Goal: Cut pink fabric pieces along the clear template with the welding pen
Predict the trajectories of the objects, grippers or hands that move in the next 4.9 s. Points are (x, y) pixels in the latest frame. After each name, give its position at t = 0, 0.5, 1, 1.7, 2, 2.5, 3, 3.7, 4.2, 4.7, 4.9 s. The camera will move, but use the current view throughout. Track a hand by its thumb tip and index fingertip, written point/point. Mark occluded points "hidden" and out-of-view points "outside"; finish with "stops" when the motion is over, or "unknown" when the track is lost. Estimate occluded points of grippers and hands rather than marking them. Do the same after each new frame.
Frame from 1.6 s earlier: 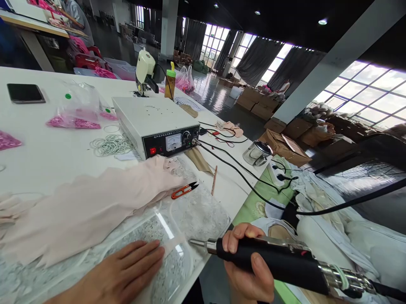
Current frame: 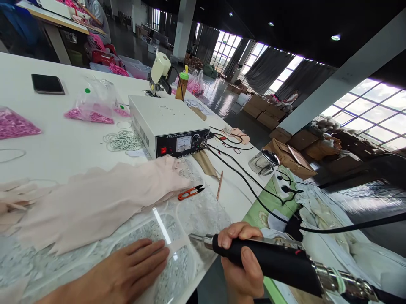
black ultrasonic welding pen: (268, 260) (258, 262) (259, 264) (260, 269) (263, 266) (276, 279) (277, 280) (286, 287) (286, 287) (288, 293) (291, 301)
pale pink fabric piece: (124, 283) (117, 293) (117, 295) (114, 298) (115, 300) outside outside outside outside (93, 303) (85, 301)
left hand: (134, 275)/(170, 267) (134, 274)/(173, 266) (132, 277)/(172, 268) (134, 274)/(170, 268) (138, 274)/(170, 269) (114, 298)/(163, 283) (130, 301)/(163, 287) (121, 295)/(162, 287) (140, 298)/(167, 290) unknown
right hand: (248, 248)/(243, 241) (238, 251)/(231, 242) (239, 252)/(232, 245) (240, 260)/(233, 250) (242, 254)/(235, 243) (250, 264)/(243, 251) (255, 266)/(247, 253) (260, 272)/(250, 257) (262, 272)/(254, 259) (268, 282)/(256, 266) (267, 288)/(256, 273)

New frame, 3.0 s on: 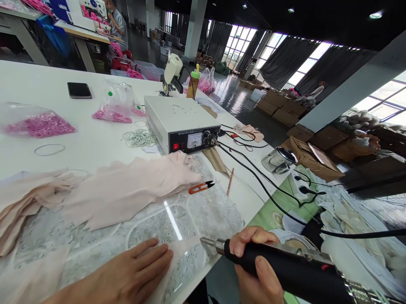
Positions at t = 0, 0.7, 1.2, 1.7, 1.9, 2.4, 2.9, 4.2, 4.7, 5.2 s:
black ultrasonic welding pen: (285, 269) (295, 278) (295, 278) (298, 284) (301, 291) (309, 303) outside outside outside outside
pale pink fabric piece: (130, 281) (135, 276) (130, 279) (118, 271) (112, 267) (110, 259) (109, 253) (106, 253) (108, 251) (116, 249)
left hand: (147, 275)/(175, 267) (139, 268)/(174, 267) (155, 274)/(179, 271) unknown
right hand: (263, 255)/(255, 243) (269, 261)/(259, 248) (270, 262)/(262, 250) (276, 271)/(265, 256) (275, 276)/(265, 263) (278, 288)/(269, 271) (278, 296)/(267, 275) (275, 282)/(267, 276) unknown

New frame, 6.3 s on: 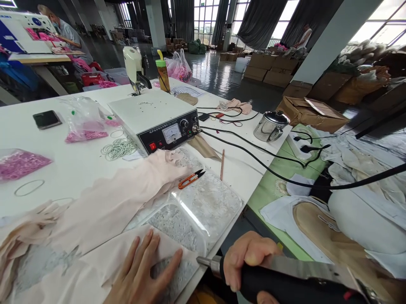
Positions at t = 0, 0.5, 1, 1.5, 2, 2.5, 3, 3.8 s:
black ultrasonic welding pen: (295, 285) (285, 281) (276, 277) (275, 273) (253, 263) (244, 258) (230, 252) (223, 246)
pale pink fabric piece: (111, 264) (100, 275) (109, 266) (108, 266) (107, 270) (111, 270) (110, 271) (111, 274)
left hand: outside/(181, 253) outside/(182, 253) (180, 303)/(183, 254) outside/(187, 257) outside/(186, 254) (174, 283)/(187, 255) (171, 276)/(187, 256) (180, 275)/(186, 257)

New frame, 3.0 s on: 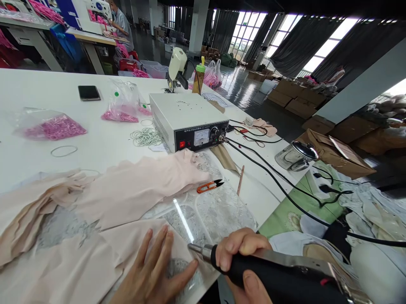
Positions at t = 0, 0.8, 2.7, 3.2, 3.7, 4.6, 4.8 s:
black ultrasonic welding pen: (276, 275) (267, 266) hidden (272, 259) (274, 267) (292, 277) (291, 272)
pale pink fabric piece: (121, 251) (121, 254) (119, 256) (117, 256) (125, 265) (142, 267) (140, 261)
left hand: (171, 276)/(199, 262) (182, 278)/(198, 262) (186, 272)/(196, 257) (174, 283)/(191, 260) (167, 227)/(170, 221) (187, 236)/(201, 242) (191, 239)/(205, 248)
right hand: (253, 269)/(245, 256) (246, 263)/(238, 253) unknown

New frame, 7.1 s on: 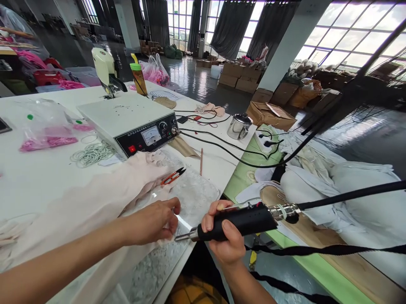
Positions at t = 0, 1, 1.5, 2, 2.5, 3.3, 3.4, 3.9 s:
black ultrasonic welding pen: (238, 223) (235, 227) (234, 233) (233, 233) (241, 238) (242, 242) (244, 240) (246, 243)
pale pink fabric piece: (121, 266) (112, 275) (111, 277) (111, 276) (112, 274) (141, 234) (141, 230) (141, 229)
left hand: (166, 238)/(166, 242) (178, 237)/(180, 228) (180, 236)/(182, 225) (180, 237)/(182, 226) (172, 239)/(175, 233) (144, 241)/(173, 244) (143, 239)/(172, 242) (139, 242)/(171, 242)
right hand: (225, 221)/(221, 212) (222, 224)/(217, 214) (217, 231)/(213, 224) (216, 232)/(211, 225) (222, 235)/(216, 227) (218, 242)/(216, 227) stops

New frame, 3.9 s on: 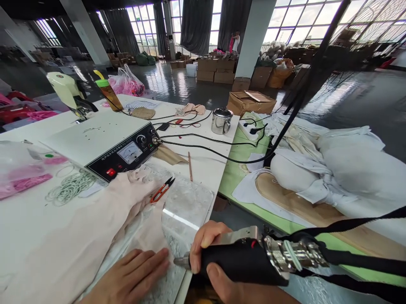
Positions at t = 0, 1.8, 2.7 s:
black ultrasonic welding pen: (238, 259) (236, 275) (219, 261)
pale pink fabric piece: (133, 262) (116, 295) (122, 289)
left hand: (134, 277)/(170, 266) (151, 281)/(171, 266) (141, 282)/(172, 265)
right hand: (208, 267)/(205, 249) (211, 303)/(204, 271) (194, 267)/(194, 257)

